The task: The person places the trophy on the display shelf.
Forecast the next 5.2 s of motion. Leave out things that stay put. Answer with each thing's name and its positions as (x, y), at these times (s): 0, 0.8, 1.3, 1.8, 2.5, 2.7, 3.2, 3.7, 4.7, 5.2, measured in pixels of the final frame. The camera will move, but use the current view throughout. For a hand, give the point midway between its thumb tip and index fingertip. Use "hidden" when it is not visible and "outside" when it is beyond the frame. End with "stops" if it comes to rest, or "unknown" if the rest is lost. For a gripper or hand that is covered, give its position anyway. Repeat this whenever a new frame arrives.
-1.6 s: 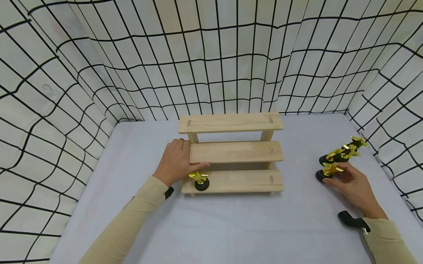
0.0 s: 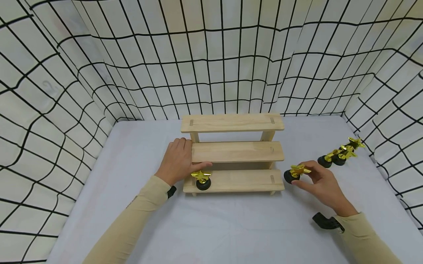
gold star trophy with black base: (295, 173) (278, 175) (272, 176) (268, 176) stops
right hand: (286, 176) (269, 177) (263, 179) (260, 178) (258, 178) (258, 178) (269, 177) (290, 169) (352, 149) (363, 141)

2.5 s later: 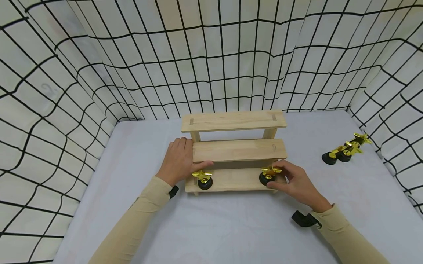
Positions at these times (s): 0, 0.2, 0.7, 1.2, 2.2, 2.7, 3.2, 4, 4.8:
right hand: (260, 177) (259, 177) (271, 175) (292, 168) (358, 146) (369, 137) (365, 135) (355, 137) (348, 141)

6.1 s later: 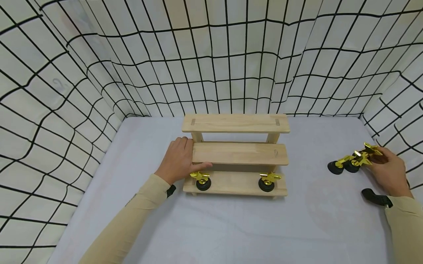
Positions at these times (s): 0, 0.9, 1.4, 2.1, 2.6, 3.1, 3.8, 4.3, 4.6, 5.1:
gold star trophy with black base: (368, 152) (377, 153) (383, 153) (383, 149) (376, 146) (358, 145) (342, 143) (334, 139) (325, 138) (308, 135)
right hand: (358, 152) (360, 155) (368, 152) (367, 149) (359, 147) (344, 147) (331, 146) (321, 141) (312, 140) (296, 137)

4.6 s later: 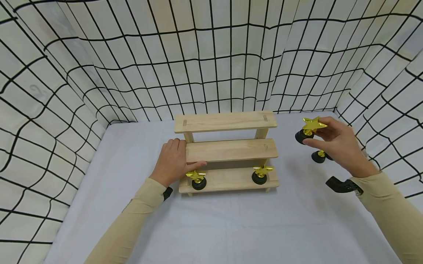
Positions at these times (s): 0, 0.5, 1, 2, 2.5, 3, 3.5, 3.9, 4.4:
gold star trophy with black base: (309, 130) (295, 128) (280, 129) (249, 128) (233, 134) (219, 136) (206, 142) (200, 141) (194, 144)
right hand: (297, 133) (283, 131) (269, 132) (238, 131) (223, 138) (208, 139) (196, 145) (190, 143) (183, 146)

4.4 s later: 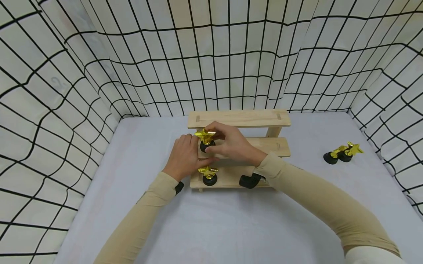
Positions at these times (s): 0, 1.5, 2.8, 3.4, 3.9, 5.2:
right hand: (197, 142) (195, 146) (213, 133) (233, 123) (256, 118) (316, 114)

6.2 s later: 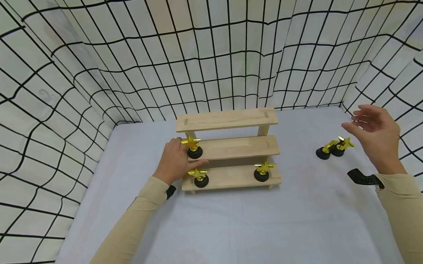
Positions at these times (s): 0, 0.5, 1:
right hand: (341, 117) (348, 124) (343, 133)

